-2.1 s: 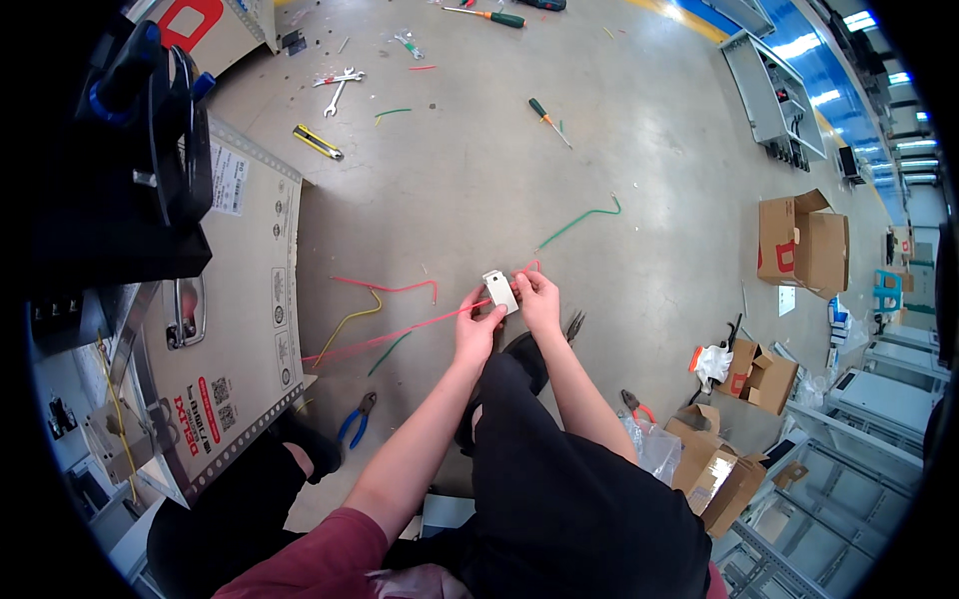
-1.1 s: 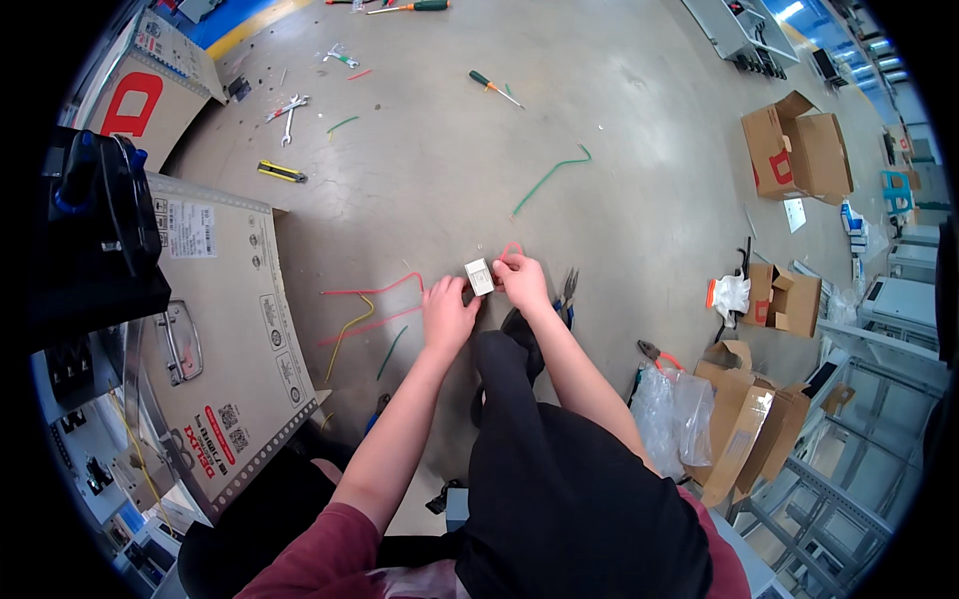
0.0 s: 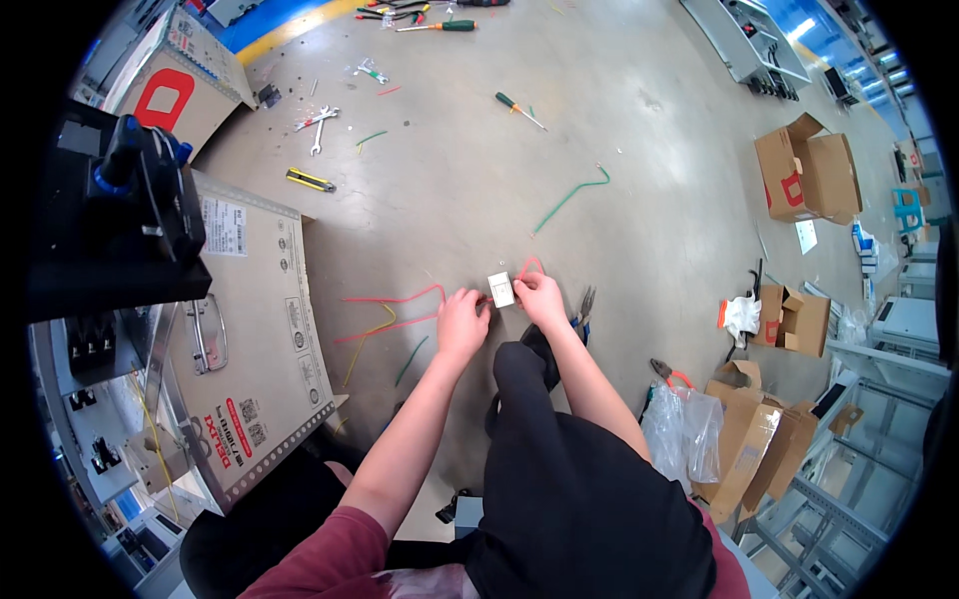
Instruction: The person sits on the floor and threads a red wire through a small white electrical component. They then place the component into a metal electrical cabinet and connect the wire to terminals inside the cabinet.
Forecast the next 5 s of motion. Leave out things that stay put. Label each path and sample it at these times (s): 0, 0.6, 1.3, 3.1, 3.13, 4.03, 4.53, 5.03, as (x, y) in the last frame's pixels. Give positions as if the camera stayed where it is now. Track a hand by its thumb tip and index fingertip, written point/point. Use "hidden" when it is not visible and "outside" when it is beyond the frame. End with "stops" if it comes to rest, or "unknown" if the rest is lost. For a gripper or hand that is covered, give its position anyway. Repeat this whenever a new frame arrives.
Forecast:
bent yellow wire: (159, 449) (159, 449) (159, 449) (159, 449) (159, 449) (159, 449) (159, 449) (182, 470)
left hand: (488, 308)/(483, 298) (476, 361)/(471, 337) (486, 387)/(483, 358) (491, 386)/(486, 354) (493, 385)/(488, 353) (436, 448)/(430, 431) (201, 554)/(187, 538) (195, 475)/(150, 418)
right hand: (515, 280)/(513, 281) (528, 289)/(531, 288) (531, 315)/(531, 315) (529, 311)/(533, 310) (531, 311)/(535, 309) (453, 208)/(453, 200) (634, 255)/(623, 238) (205, 428)/(152, 401)

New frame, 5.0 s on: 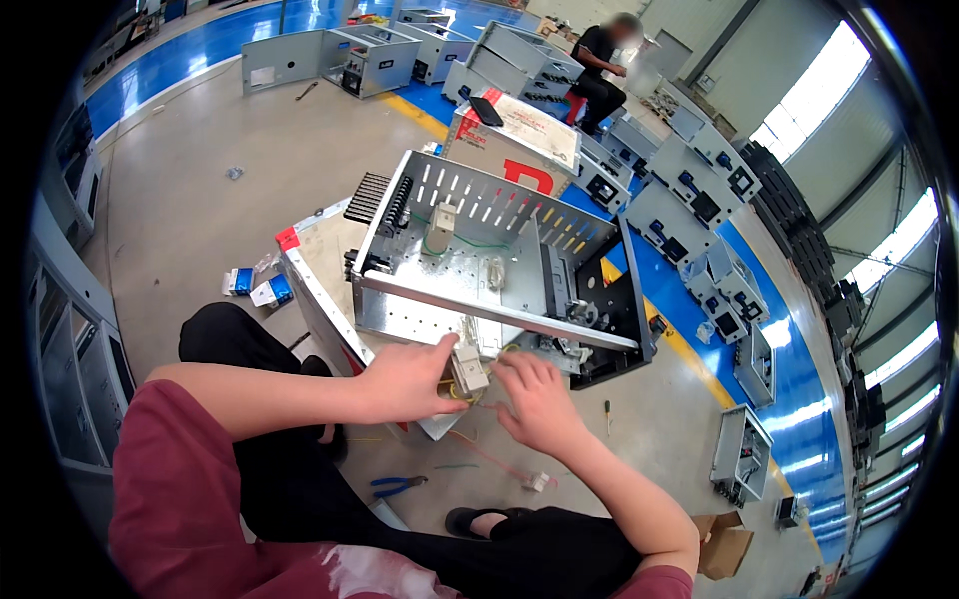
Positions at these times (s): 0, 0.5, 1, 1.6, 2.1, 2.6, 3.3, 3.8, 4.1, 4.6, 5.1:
white component on yellow wire: (468, 368) (473, 393) (511, 222) (489, 216) (485, 238) (473, 246) stops
bent yellow wire: (458, 397) (496, 325) (546, 225) (501, 228) (490, 257) (483, 259) (464, 270) stops
left hand: (462, 408)/(447, 344) (459, 423)/(464, 377) (490, 259)/(494, 213) (471, 240)/(472, 210) (473, 262)/(469, 234) (458, 266)/(462, 232) (410, 246)/(414, 235) (420, 233)/(425, 231) (419, 232)/(425, 230) (412, 230)/(415, 229) (406, 226)/(408, 223)
right hand: (504, 408)/(501, 365) (483, 420)/(481, 362) (642, 223)/(672, 183) (589, 234)/(593, 237) (572, 250)/(576, 250) (555, 241)/(556, 244) (522, 241)/(514, 248) (526, 245)/(520, 254) (525, 251)/(520, 258) (523, 243)/(529, 248) (524, 243)/(521, 248)

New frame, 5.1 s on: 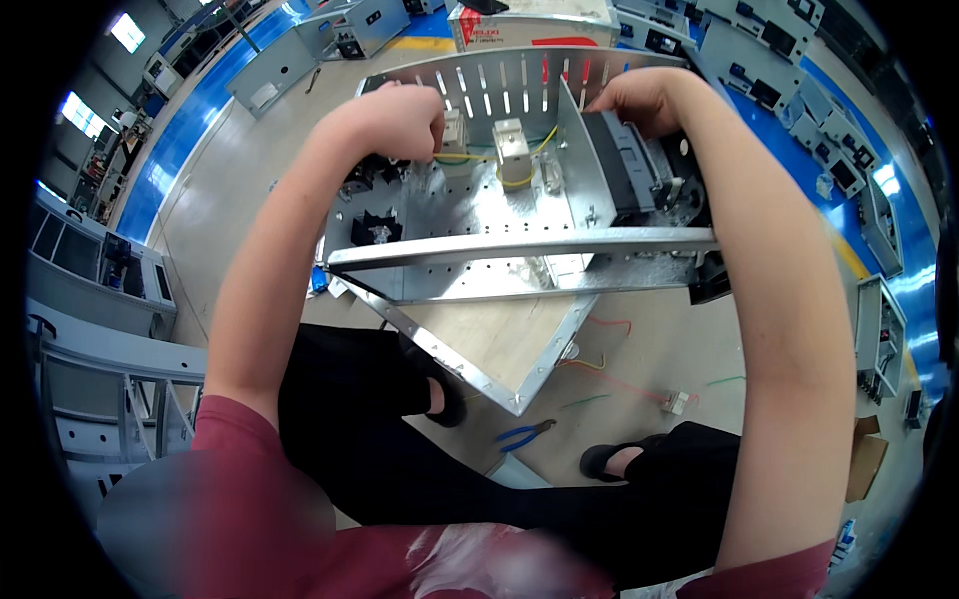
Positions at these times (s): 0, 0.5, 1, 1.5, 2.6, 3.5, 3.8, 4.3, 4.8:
left hand: (418, 159)/(422, 155) (414, 164)/(416, 160) (411, 164)/(416, 159) (408, 158)/(419, 156) (418, 160)/(425, 162) (460, 128)/(440, 134) (477, 72)/(448, 100) (484, 83)/(441, 106) (484, 88)/(443, 111)

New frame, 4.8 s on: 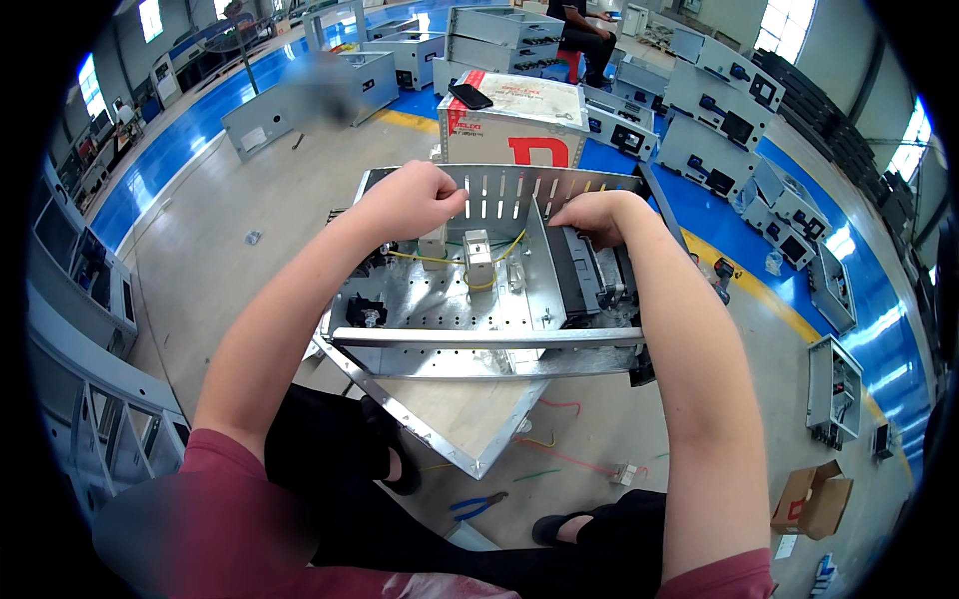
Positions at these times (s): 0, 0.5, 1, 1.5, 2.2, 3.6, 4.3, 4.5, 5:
left hand: (464, 197)/(427, 213) (463, 206)/(428, 217) (462, 209)/(427, 219) (458, 212)/(432, 223) (418, 261)/(419, 258) (410, 271)/(410, 275) (416, 261)/(412, 254) (415, 258)/(411, 250) (413, 253)/(411, 243)
right hand: (546, 230)/(549, 240) (542, 227)/(551, 233) (534, 223)/(548, 228) (534, 225)/(545, 228) (538, 224)/(545, 229) (539, 224)/(542, 226) stops

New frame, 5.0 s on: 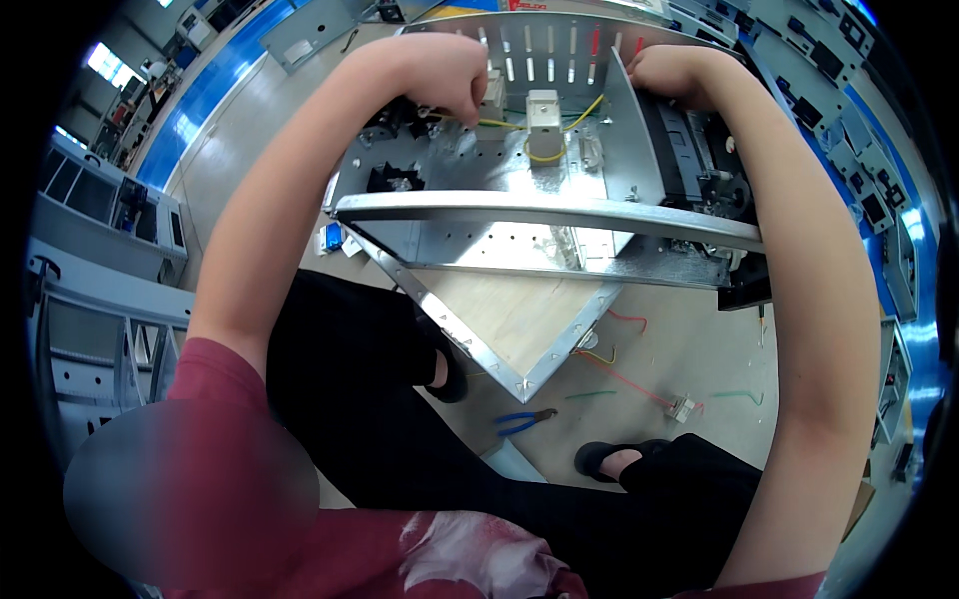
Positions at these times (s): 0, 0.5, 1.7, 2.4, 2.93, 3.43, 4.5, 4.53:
left hand: (466, 119)/(464, 110) (466, 120)/(465, 113) (462, 127)/(458, 119) (474, 123)/(466, 118) (506, 98)/(479, 103) (510, 96)/(478, 103) (520, 77)/(485, 86) (521, 77)/(485, 86)
right hand: (629, 90)/(620, 98) (628, 96)/(624, 99) (617, 98)/(631, 103) (622, 100)/(630, 114) (622, 101)/(623, 118) (623, 103)/(627, 120) (627, 95)/(643, 110) (627, 95)/(643, 110)

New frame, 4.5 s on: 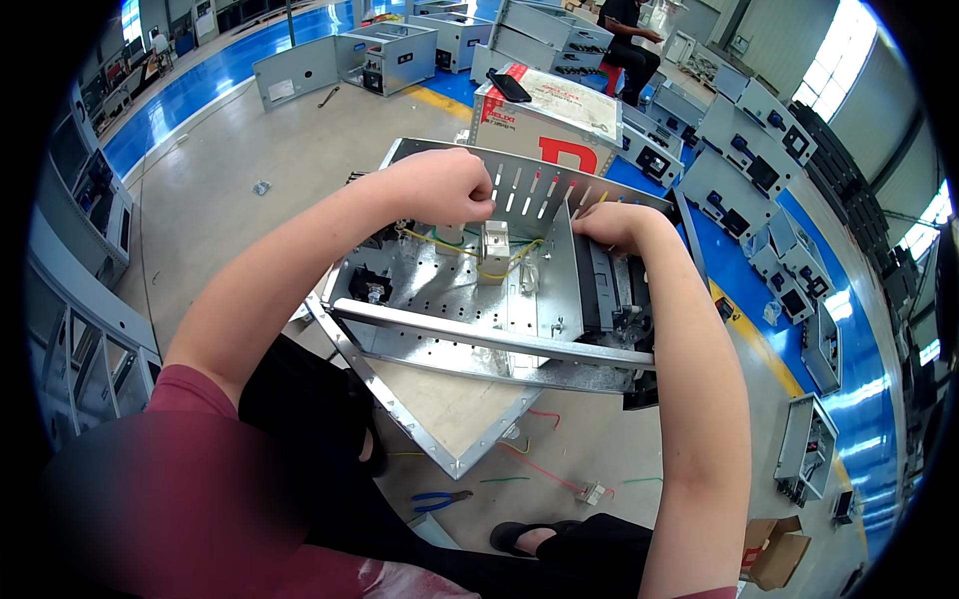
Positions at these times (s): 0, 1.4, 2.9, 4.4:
left hand: (484, 207)/(453, 209) (464, 221)/(461, 217) (470, 225)/(465, 227) (478, 274)/(491, 229)
right hand: (566, 228)/(576, 239) (565, 228)/(575, 237) (562, 225)/(576, 234) (553, 235)/(547, 245)

